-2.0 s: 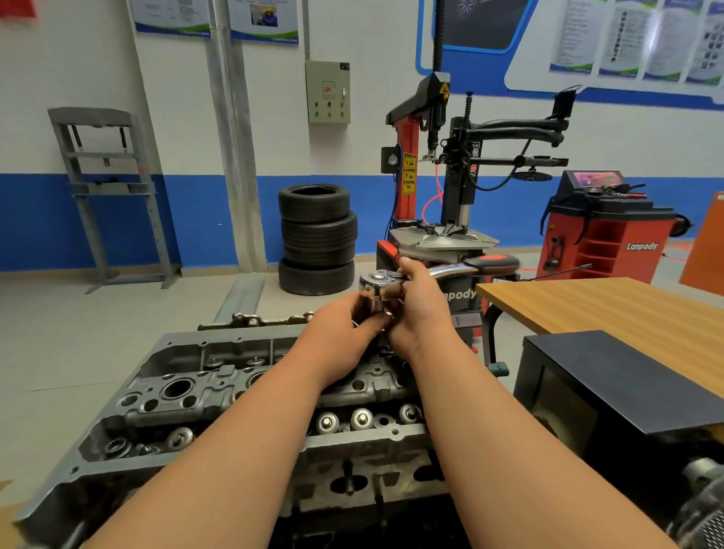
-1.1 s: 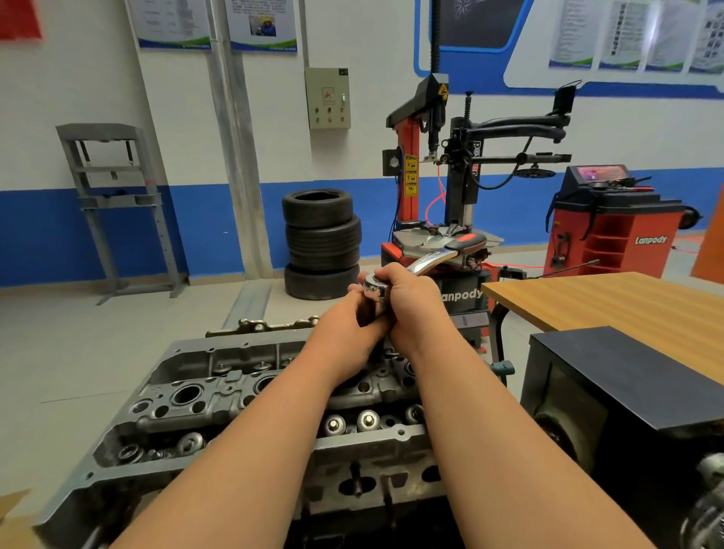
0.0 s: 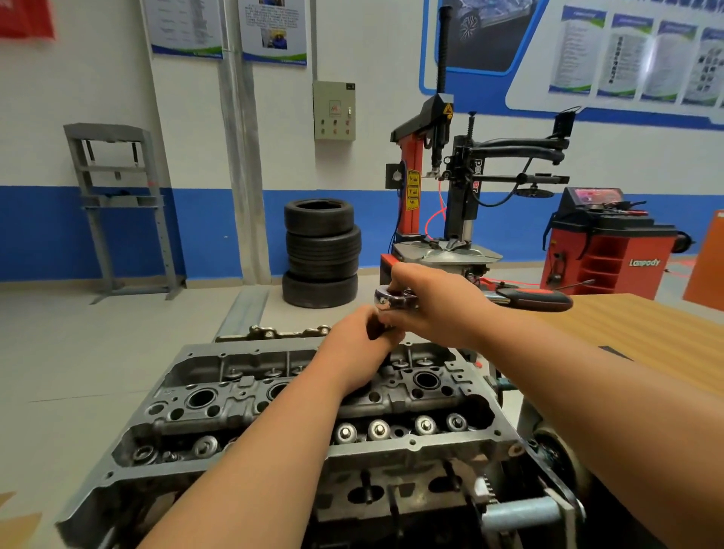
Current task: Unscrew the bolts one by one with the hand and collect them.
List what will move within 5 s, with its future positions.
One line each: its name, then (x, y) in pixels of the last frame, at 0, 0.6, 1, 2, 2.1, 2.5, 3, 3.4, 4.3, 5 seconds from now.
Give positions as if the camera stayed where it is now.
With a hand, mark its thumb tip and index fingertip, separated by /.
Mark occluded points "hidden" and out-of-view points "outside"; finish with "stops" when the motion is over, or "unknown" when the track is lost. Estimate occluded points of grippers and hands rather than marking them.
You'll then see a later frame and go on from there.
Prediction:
ratchet wrench: (489, 297) (445, 274) (489, 279) (653, 379) (652, 378) (642, 393) stops
left hand: (402, 326)/(397, 319) (401, 327)/(396, 321) (401, 325)/(383, 329) (388, 320)/(394, 338) (388, 319)/(393, 338) (393, 317)/(391, 333) (397, 348)/(397, 343) (389, 348)/(392, 347) (395, 346)/(393, 343) (395, 349)/(398, 344)
right hand: (378, 313)/(392, 291) (408, 190)/(412, 199) (431, 186)/(431, 219) (571, 329)/(566, 337) (571, 332)/(563, 334) (425, 272)/(421, 277) (373, 305)/(377, 312) (367, 311)/(371, 320) (370, 312)/(376, 311) (375, 309)/(380, 309)

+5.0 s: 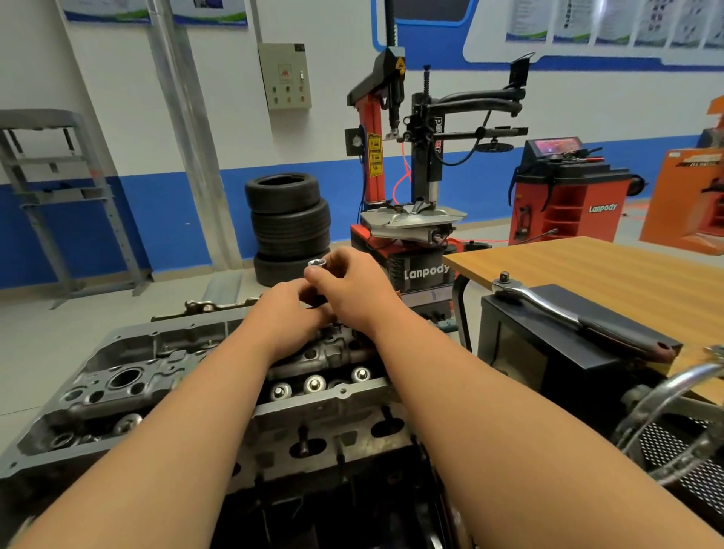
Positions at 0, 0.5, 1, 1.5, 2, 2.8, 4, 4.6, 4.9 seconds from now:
left hand: (335, 306)/(336, 300) (331, 303)/(336, 299) (328, 304)/(331, 308) (325, 305)/(327, 309) (330, 305)/(334, 311) (334, 304)/(335, 310) (334, 301)/(335, 312) (338, 304)/(328, 314) (336, 303)/(318, 319)

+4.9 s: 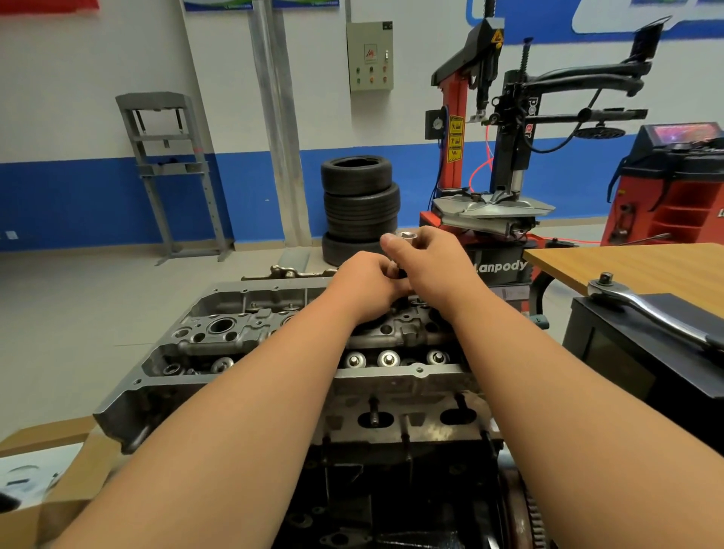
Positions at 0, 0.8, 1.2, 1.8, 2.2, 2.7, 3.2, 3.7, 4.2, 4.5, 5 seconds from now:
left hand: (414, 283)/(394, 296) (413, 282)/(396, 298) (412, 277)/(393, 288) (415, 279)/(412, 287) (415, 281)/(411, 291) (416, 284)/(401, 297) (417, 282)/(398, 292) (415, 280)/(394, 293) (418, 277)/(398, 287) (417, 276)/(401, 290) (412, 277)/(392, 289)
right hand: (383, 234)/(387, 247) (385, 233)/(390, 252) (387, 226)/(391, 246) (405, 223)/(384, 235) (404, 219)/(385, 239) (394, 222)/(386, 244) (397, 216)/(390, 231) (391, 217)/(389, 236) (393, 222)/(390, 233) (388, 221)/(396, 229) (385, 228)/(391, 235)

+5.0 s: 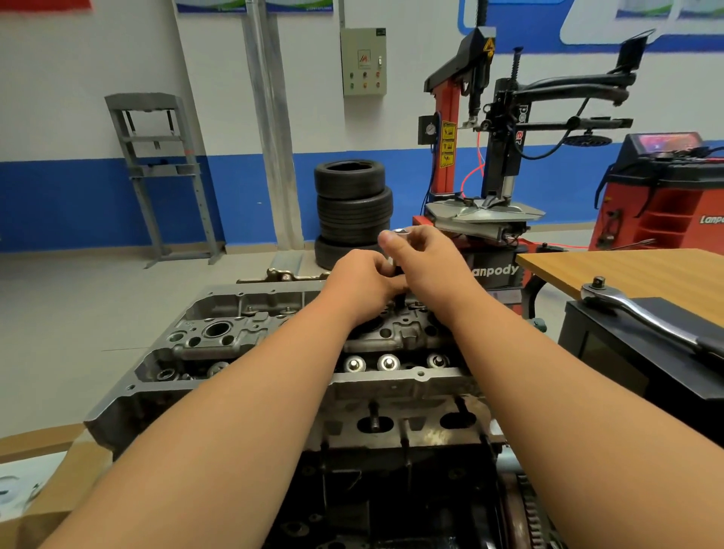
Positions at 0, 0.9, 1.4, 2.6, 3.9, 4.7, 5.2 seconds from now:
chrome socket with black bit: (398, 251) (403, 247) (404, 250) (415, 232) (419, 244) (420, 239) (442, 227)
left hand: (410, 281)/(390, 292) (406, 276)/(403, 286) (408, 283)/(402, 288) (412, 280)/(405, 281) (390, 253)/(403, 271) (404, 284)/(414, 280) (421, 255)/(427, 244)
right hand: (384, 231)/(389, 238) (385, 228)/(386, 241) (388, 229)/(390, 243) (397, 221)/(398, 239) (404, 222)/(404, 246) (402, 223)/(405, 248) (423, 209)/(416, 233)

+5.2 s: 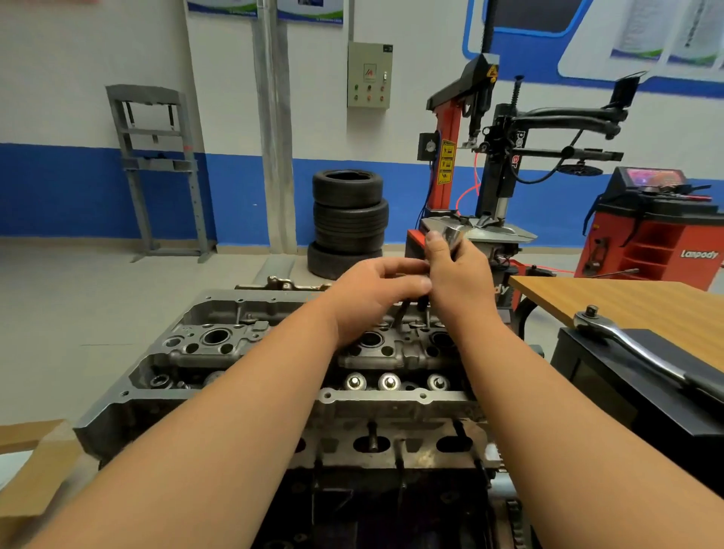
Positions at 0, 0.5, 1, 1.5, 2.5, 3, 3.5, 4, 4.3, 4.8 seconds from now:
chrome socket with black bit: (448, 249) (451, 257) (362, 278) (340, 288) (329, 297) (331, 293) (333, 282) (331, 271) (335, 280) (331, 279)
long steel bolt: (404, 308) (377, 307) hidden hidden hidden hidden hidden hidden hidden hidden
left hand: (428, 276)/(433, 265) (361, 209)/(391, 238) (328, 270)/(329, 278) (320, 280)/(320, 298) (331, 301)/(326, 310) (344, 295)/(346, 298) (344, 308)/(345, 306) (346, 307)/(340, 309) (345, 305)/(347, 304) (347, 302)/(337, 306)
right hand: (431, 230)/(422, 252) (439, 230)/(429, 255) (358, 230)/(351, 252) (331, 243)/(321, 269) (311, 257)/(312, 269) (321, 261)/(315, 254) (326, 260)/(322, 260) (309, 269)/(331, 265) (326, 263)/(330, 245) (313, 262)/(330, 264)

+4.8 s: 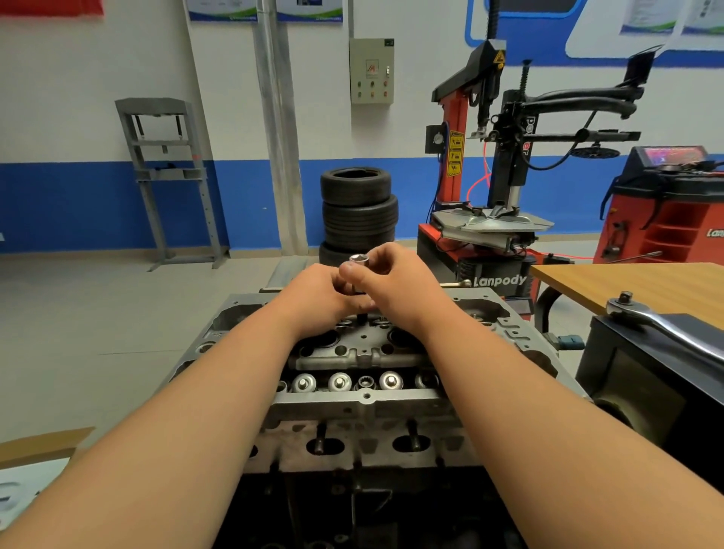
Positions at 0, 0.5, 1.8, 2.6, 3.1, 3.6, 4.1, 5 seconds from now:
left hand: (376, 300)/(365, 305) (382, 303)/(352, 310) (376, 299)/(373, 304) (378, 299)/(370, 305) (377, 297)/(348, 304) (379, 294)/(375, 300) (377, 294)/(350, 305) (380, 297)/(349, 303)
right hand: (341, 262)/(357, 263) (352, 255)/(361, 263) (360, 250)/(350, 255) (361, 249)/(348, 247) (346, 252)/(355, 251) (361, 249)/(347, 248) (349, 248)/(348, 254) (351, 248)/(353, 253)

